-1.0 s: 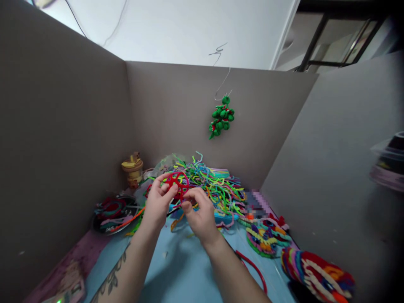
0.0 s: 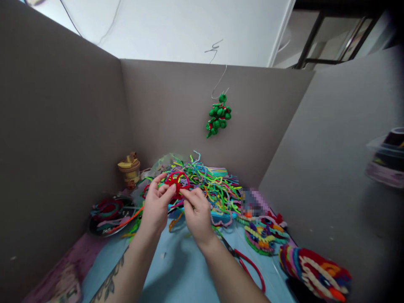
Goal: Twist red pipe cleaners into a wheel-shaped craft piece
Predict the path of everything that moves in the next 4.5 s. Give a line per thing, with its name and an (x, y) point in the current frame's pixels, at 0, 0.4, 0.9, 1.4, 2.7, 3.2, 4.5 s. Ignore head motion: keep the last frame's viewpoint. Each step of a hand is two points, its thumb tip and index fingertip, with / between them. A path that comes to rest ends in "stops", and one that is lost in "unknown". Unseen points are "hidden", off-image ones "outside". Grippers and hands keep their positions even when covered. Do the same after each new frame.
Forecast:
red pipe cleaner wheel: (177, 184) (169, 183) (183, 200) (181, 193) (185, 188) stops
left hand: (177, 186)/(167, 174) (177, 187)/(165, 172) (184, 209)/(186, 184) (182, 200)/(178, 177) (187, 196)/(183, 184) (187, 193)/(182, 183) (186, 193)/(179, 185)
right hand: (187, 197)/(176, 190) (186, 199)/(174, 195) (194, 195)/(187, 195) (188, 194)/(188, 191) (190, 188)/(190, 190) (196, 183)/(192, 187) (190, 192)/(184, 191)

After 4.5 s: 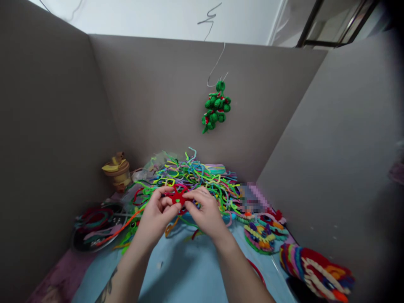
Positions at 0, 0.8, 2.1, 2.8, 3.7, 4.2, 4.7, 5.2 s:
red pipe cleaner wheel: (178, 198) (180, 198) (179, 205) (181, 195) (179, 202) (189, 193) (181, 196) (184, 199)
left hand: (181, 203)/(174, 192) (180, 212)/(172, 194) (173, 208)/(171, 185) (178, 204)/(171, 198) (166, 198)/(166, 205) (172, 195)/(169, 189) (180, 202)/(177, 193) (184, 206)/(181, 198)
right hand: (186, 201)/(180, 200) (181, 214)/(182, 208) (187, 200)/(186, 207) (189, 200)/(187, 201) (193, 197)/(190, 203) (197, 193)/(194, 199) (191, 197)/(190, 198) (191, 197)/(192, 198)

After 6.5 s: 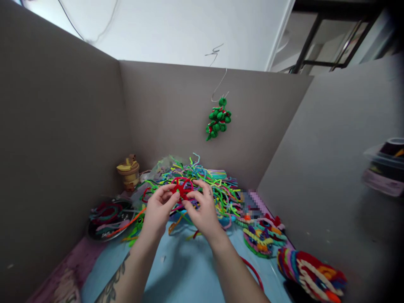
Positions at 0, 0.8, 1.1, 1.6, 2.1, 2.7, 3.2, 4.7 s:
red pipe cleaner wheel: (182, 189) (185, 202) (185, 200) (183, 196) (188, 193) (189, 193) (190, 192) (193, 239)
left hand: (180, 192)/(175, 185) (187, 205)/(187, 200) (185, 205)/(186, 200) (184, 204)/(187, 200) (182, 196)/(180, 193) (181, 193)/(178, 188) (184, 196)/(179, 190) (194, 241)/(191, 232)
right hand: (185, 199)/(186, 198) (195, 198)/(191, 200) (193, 199)/(193, 199) (190, 201)/(189, 205) (195, 192)/(194, 198) (196, 192)/(195, 198) (199, 190)/(198, 195) (198, 243)/(193, 243)

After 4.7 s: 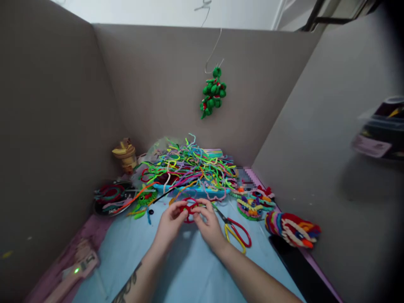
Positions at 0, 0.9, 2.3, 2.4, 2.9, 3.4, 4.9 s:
red pipe cleaner wheel: (190, 210) (193, 221) (172, 208) (172, 208) (169, 208) (185, 219) (181, 214)
left hand: (190, 211)/(188, 204) (191, 223)/(193, 218) (171, 213)/(173, 207) (170, 213)/(172, 207) (164, 212)/(165, 207) (179, 221)/(179, 212) (174, 214)/(173, 205)
right hand: (194, 212)/(190, 213) (198, 216)/(189, 212) (163, 180)/(160, 182) (167, 191)/(165, 189) (194, 170)/(192, 170) (176, 166)/(175, 168) (181, 147)/(185, 150)

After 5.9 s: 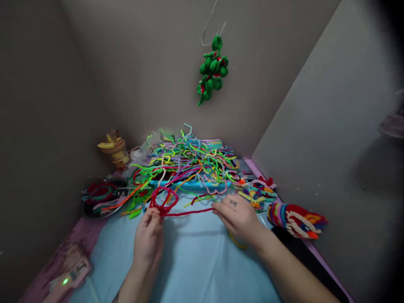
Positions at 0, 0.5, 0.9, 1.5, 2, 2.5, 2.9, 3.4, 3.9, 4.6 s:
red pipe cleaner wheel: (163, 200) (186, 213) (184, 213) (190, 212) (194, 223) (195, 228) (197, 230) (197, 223) stops
long red pipe cleaner: (188, 213) (212, 241) (211, 233) (222, 211) (231, 211) (230, 211) (228, 214) (230, 216) (224, 217) (225, 209)
left hand: (159, 211)/(159, 213) (183, 221)/(184, 221) (182, 219)/(182, 218) (187, 223)/(190, 219) (192, 225)/(187, 214) (191, 225)/(190, 212) (192, 226)/(189, 213) (195, 231)/(195, 218) (199, 239)/(203, 229) (198, 239)/(205, 228)
right hand: (217, 210)/(212, 209) (228, 209)/(217, 203) (228, 221)/(216, 206) (197, 231)/(196, 230) (208, 230)/(203, 228) (206, 241)/(202, 243) (203, 242)/(198, 245) (208, 235)/(205, 235) (211, 238)/(211, 235) (204, 242)/(204, 227)

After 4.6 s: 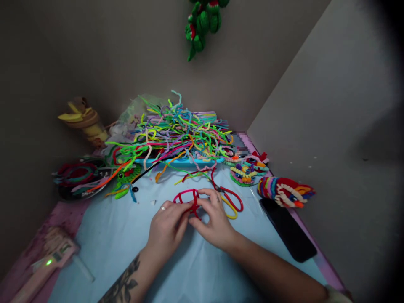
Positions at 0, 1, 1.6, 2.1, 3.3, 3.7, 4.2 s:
red pipe cleaner wheel: (187, 202) (187, 203) (194, 194) (186, 195) (189, 206) (187, 203) (188, 202)
long red pipe cleaner: (215, 186) (217, 187) (217, 186) (214, 190) (203, 190) stops
left hand: (187, 216)/(194, 205) (185, 214)/(190, 204) (188, 214)/(183, 198) (184, 208)/(173, 189) (184, 220)/(171, 198) (185, 217)/(171, 196) (185, 216)/(172, 194)
right hand: (193, 218)/(193, 204) (196, 216)/(194, 210) (199, 207)/(199, 206) (196, 214)/(197, 206) (194, 230)/(193, 208) (193, 234)/(194, 209) (188, 224)/(194, 211)

